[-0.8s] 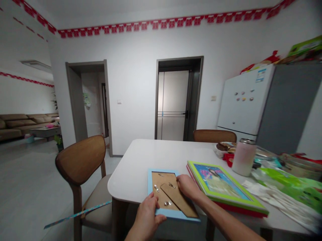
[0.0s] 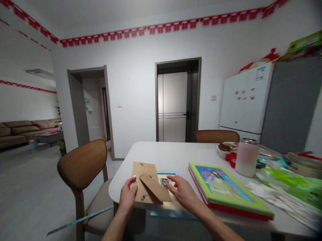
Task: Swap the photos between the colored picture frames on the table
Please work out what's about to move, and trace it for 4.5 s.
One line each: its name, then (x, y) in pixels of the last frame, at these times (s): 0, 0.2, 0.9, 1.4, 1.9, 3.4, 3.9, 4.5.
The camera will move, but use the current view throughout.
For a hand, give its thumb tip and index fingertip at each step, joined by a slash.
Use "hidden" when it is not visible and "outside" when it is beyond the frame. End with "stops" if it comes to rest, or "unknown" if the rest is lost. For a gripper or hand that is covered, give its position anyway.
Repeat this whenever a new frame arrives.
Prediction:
light blue picture frame: (172, 194) (169, 193) (168, 189) (168, 187) (172, 196) stops
brown backing board with stand: (148, 183) (131, 188) (129, 189) (129, 189) (129, 189) (129, 189) (129, 189) (132, 186)
pink photo with cream printed back: (168, 186) (168, 186) (168, 185) (167, 181) (147, 190) hidden (169, 193) (172, 193)
left hand: (136, 186)/(136, 178) (124, 189)/(124, 182) (180, 203)/(173, 182) (176, 195)/(173, 179) (134, 195)/(133, 188) (163, 214)/(161, 196) (163, 216)/(163, 199) (127, 205)/(129, 192)
right hand: (169, 184)/(167, 179) (182, 192)/(182, 184) (184, 184)/(185, 170) (182, 182)/(183, 170) (190, 196)/(187, 185) unknown

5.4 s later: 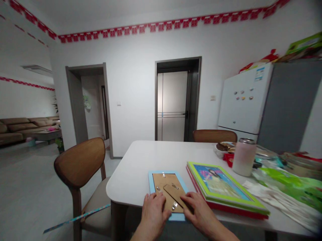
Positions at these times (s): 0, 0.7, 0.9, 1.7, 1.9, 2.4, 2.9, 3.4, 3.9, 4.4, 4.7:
light blue picture frame: (169, 193) (166, 194) (165, 194) (165, 195) (164, 196) (164, 196) (165, 198) (165, 199) (160, 197) (162, 197) (163, 198)
brown backing board with stand: (169, 191) (164, 191) (164, 192) (162, 194) (162, 194) (162, 194) (163, 196) (162, 197) (156, 195) (159, 190) (162, 188)
left hand: (169, 211)/(168, 202) (168, 214)/(166, 209) (172, 224)/(166, 211) (168, 227)/(163, 213) (171, 230)/(167, 214) (172, 234)/(167, 216) (173, 235)/(167, 218) (172, 234)/(165, 217) stops
right hand: (185, 208)/(179, 197) (182, 208)/(176, 201) (181, 204)/(176, 197) (175, 186)/(174, 187) (176, 188)/(174, 188) (179, 196)/(176, 193) (177, 192)/(174, 194) (177, 191)/(176, 197) (160, 177)/(160, 179) (154, 187)/(155, 191) (154, 192)/(153, 196)

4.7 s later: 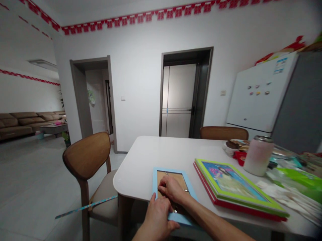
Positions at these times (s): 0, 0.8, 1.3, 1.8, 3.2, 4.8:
light blue picture frame: (175, 194) (174, 194) (176, 195) (175, 192) (232, 176) (175, 158)
brown backing board with stand: (176, 185) (171, 193) (174, 194) (174, 188) hidden hidden
green picture frame: (233, 183) (233, 183) (233, 183) (233, 183) (234, 190) (172, 149)
red picture frame: (238, 209) (238, 209) (238, 209) (238, 209) (243, 207) (175, 166)
left hand: (180, 230)/(173, 212) (182, 231)/(174, 212) (180, 228)/(173, 212) (178, 226)/(172, 211) (225, 193)/(219, 178) (178, 140)/(165, 131)
right hand: (161, 187)/(160, 191) (167, 172)/(167, 174) (168, 171)/(168, 174) (175, 208)/(173, 214) (265, 189)/(256, 185) (181, 145)/(181, 132)

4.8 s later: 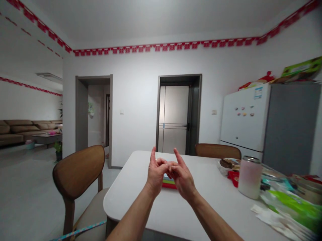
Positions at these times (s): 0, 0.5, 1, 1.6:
light blue picture frame: (167, 177) (167, 177) (169, 173) (175, 216)
left hand: (169, 159)/(158, 149) (150, 158)/(160, 175) unknown
right hand: (173, 164)/(173, 151) (171, 159)/(170, 177) (168, 187)/(164, 181) (197, 209)/(191, 197)

